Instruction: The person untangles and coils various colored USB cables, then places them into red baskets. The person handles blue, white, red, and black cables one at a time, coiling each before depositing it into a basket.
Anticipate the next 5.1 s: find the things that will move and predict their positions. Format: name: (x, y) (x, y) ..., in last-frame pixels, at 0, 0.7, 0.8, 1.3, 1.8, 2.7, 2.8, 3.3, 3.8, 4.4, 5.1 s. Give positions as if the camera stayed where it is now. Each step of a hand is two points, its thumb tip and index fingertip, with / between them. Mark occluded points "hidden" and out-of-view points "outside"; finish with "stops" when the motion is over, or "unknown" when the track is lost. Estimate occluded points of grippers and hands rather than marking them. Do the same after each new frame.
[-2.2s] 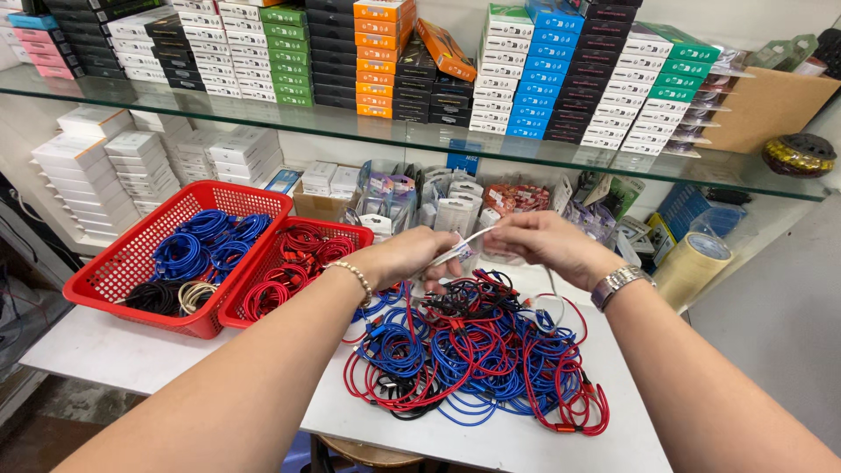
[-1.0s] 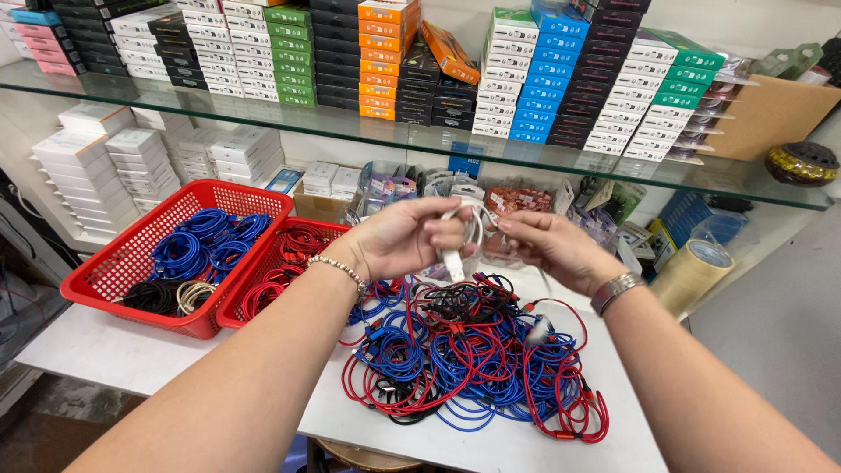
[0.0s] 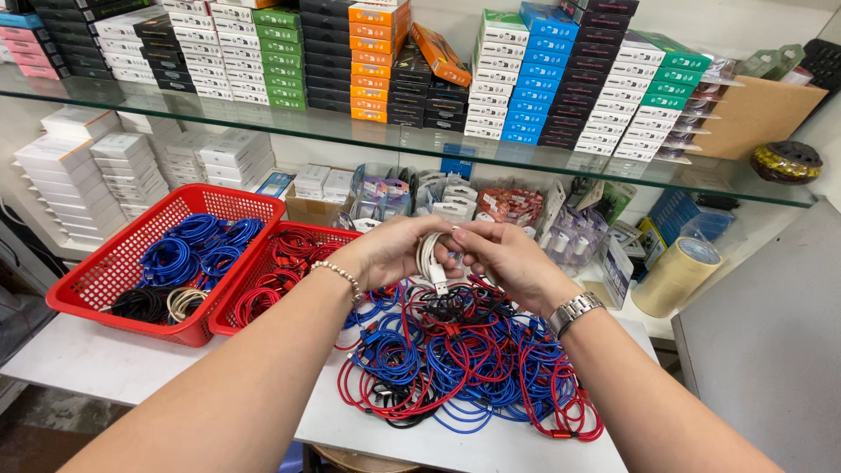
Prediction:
white USB cable: (432, 258) (455, 242) (456, 241) (474, 227) (462, 234) (477, 225) (471, 225) (428, 230) (321, 249) (162, 278) (190, 297)
left hand: (448, 223)/(454, 243) (445, 253)/(436, 254) (450, 249)/(442, 252) (456, 227)/(467, 232) (452, 232)/(445, 239) (462, 232)/(454, 227) (459, 230)/(452, 225) (412, 231)/(407, 227) (302, 253)/(299, 248) (148, 279)/(146, 276) (184, 289)/(172, 282)
right hand: (458, 236)/(444, 233) (475, 229)/(477, 227) (471, 229)/(469, 229) (497, 234)/(472, 227) (504, 246)/(487, 252) (481, 229)/(480, 222) (478, 236)/(475, 230) (453, 235)/(440, 232) (342, 245)/(340, 244) (185, 264)/(191, 259) (199, 272)/(203, 265)

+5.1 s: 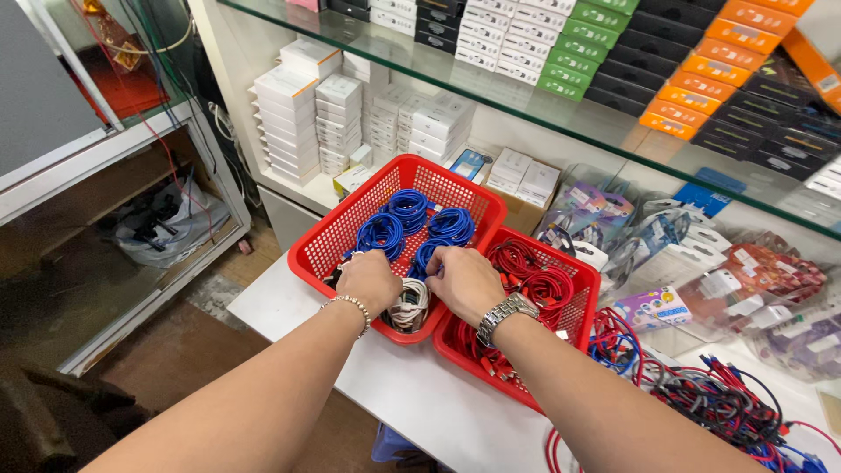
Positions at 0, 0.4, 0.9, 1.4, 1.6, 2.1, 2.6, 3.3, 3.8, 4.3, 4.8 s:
red USB cable: hidden hidden hidden (747, 455) outside (824, 467) outside outside outside (795, 307) outside
left hand: (394, 282)/(380, 269) (512, 266)/(505, 260) (711, 356)/(693, 348) (769, 401)/(745, 389) (756, 406)/(733, 397) outside (840, 365)/(836, 381) (805, 347)/(745, 344) outside outside/(840, 277) outside
right hand: (432, 282)/(433, 274) (524, 282)/(529, 287) (710, 392)/(706, 390) outside outside outside outside outside outside outside outside

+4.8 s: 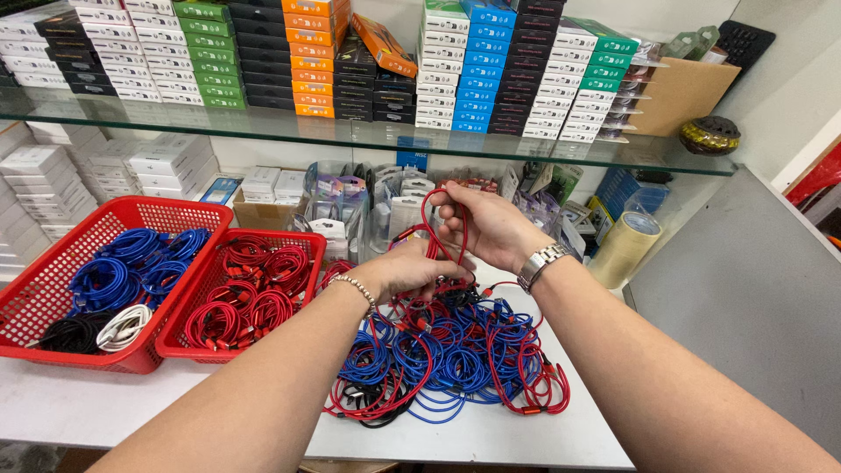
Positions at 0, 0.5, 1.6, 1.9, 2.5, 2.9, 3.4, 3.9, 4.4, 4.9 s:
red USB cable: (442, 236) (390, 208) (434, 239) (445, 246) (407, 234) (410, 235) (382, 249) (430, 240) (391, 234) (426, 248)
left hand: (466, 278)/(468, 276) (395, 162)/(415, 173) (443, 216)/(458, 235) (449, 244)/(455, 261) (411, 197)/(418, 226) (390, 202)/(404, 209) (387, 221)/(402, 229) (426, 198)/(439, 218) (379, 187)/(397, 191) (422, 223)/(431, 247)
right hand: (453, 186)/(438, 204) (413, 287)/(404, 297) (534, 258)/(537, 240) (483, 244)/(469, 240) (431, 232)/(421, 237) (464, 231)/(464, 232) (391, 298)/(378, 318) (468, 221)/(466, 232) (409, 288)/(391, 302) (467, 211)/(460, 220)

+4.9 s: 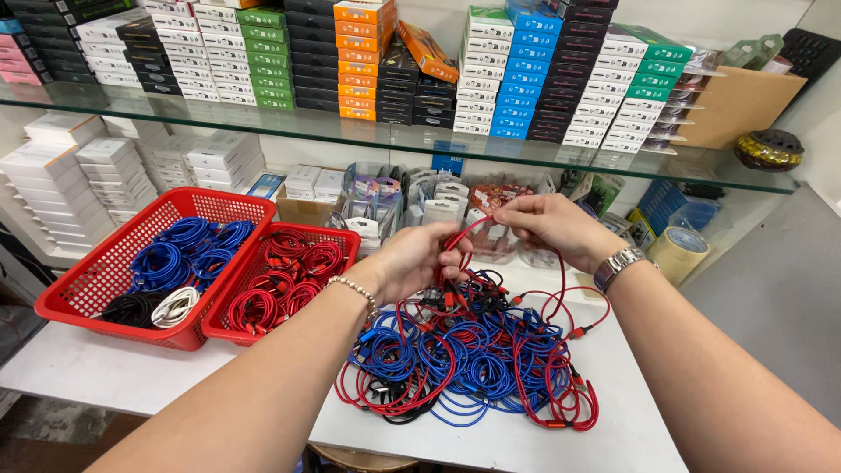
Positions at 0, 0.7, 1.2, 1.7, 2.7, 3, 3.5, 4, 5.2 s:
red USB cable: (457, 250) (438, 249) (466, 259) (406, 234) (418, 210) (434, 261) (438, 259) (425, 241) (446, 266)
left hand: (455, 225)/(463, 249) (444, 232)/(442, 243) (475, 226)/(474, 245) (417, 214)/(409, 221) (409, 165)/(424, 176) (438, 243)/(428, 254) (451, 227)/(453, 252) (438, 210)/(443, 228) (464, 232)/(457, 253)
right hand: (500, 215)/(493, 224) (459, 280)/(451, 293) (496, 241)/(488, 246) (428, 293)/(417, 300) (415, 291)/(396, 301) (439, 266)/(433, 277) (513, 231)/(500, 222) (438, 267)/(429, 270) (459, 255)/(453, 253)

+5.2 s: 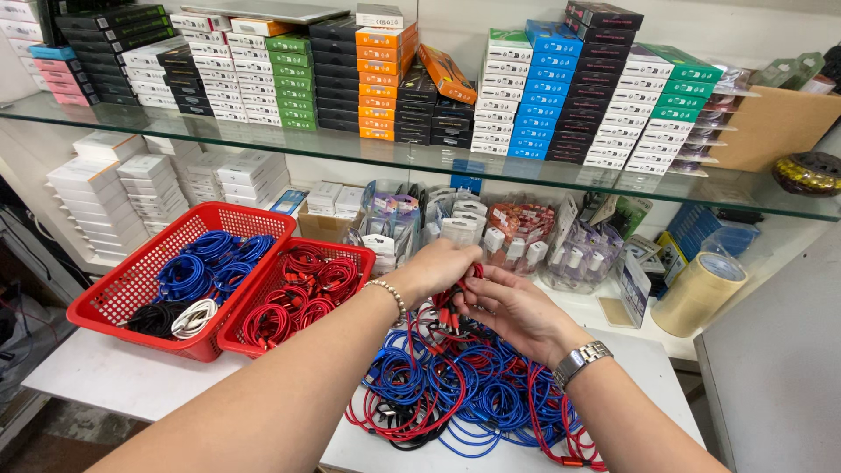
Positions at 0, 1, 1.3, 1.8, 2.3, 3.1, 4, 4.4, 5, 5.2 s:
red USB cable: (459, 289) (487, 290) (453, 303) (343, 301) (310, 309) (316, 313) stops
black USB cable: (462, 314) (462, 314) (462, 314) (462, 314) (462, 314) (462, 314) (508, 276) (510, 276) (524, 313) (537, 310)
left hand: (478, 254)/(471, 275) (475, 277)/(477, 280) (436, 298)/(437, 292) (323, 300)/(323, 296) (289, 311)/(289, 310) (387, 287)/(385, 288) (463, 269)/(467, 274) (397, 253)/(401, 255) (417, 248)/(434, 254) (442, 270)/(459, 286)
right hand: (472, 278)/(467, 276) (502, 290)/(494, 291) (475, 296)/(469, 294) (365, 292)/(367, 286) (337, 300)/(336, 296) (399, 291)/(400, 295) (578, 258)/(594, 240) (693, 298)/(690, 290) (675, 287)/(674, 291) (669, 257)/(653, 257)

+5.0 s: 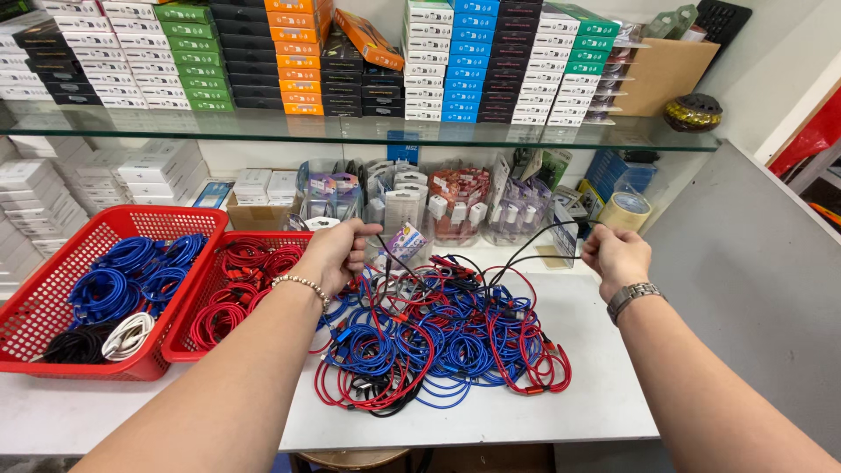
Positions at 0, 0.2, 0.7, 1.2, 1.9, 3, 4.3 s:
black USB cable: (473, 273) (485, 268) (451, 170) (440, 220) (397, 263) (401, 239) (408, 236)
left hand: (362, 225)/(380, 229) (391, 243)/(410, 256) (443, 236)/(429, 194) (316, 213)/(326, 213) (416, 226)/(422, 245) (388, 223)/(399, 227) (396, 228)/(407, 242)
right hand: (599, 228)/(598, 232) (591, 202)/(579, 204) (520, 162)/(504, 159) (589, 229)/(586, 226) (430, 218)/(422, 224) (532, 236)/(490, 249) (460, 211)/(465, 218)

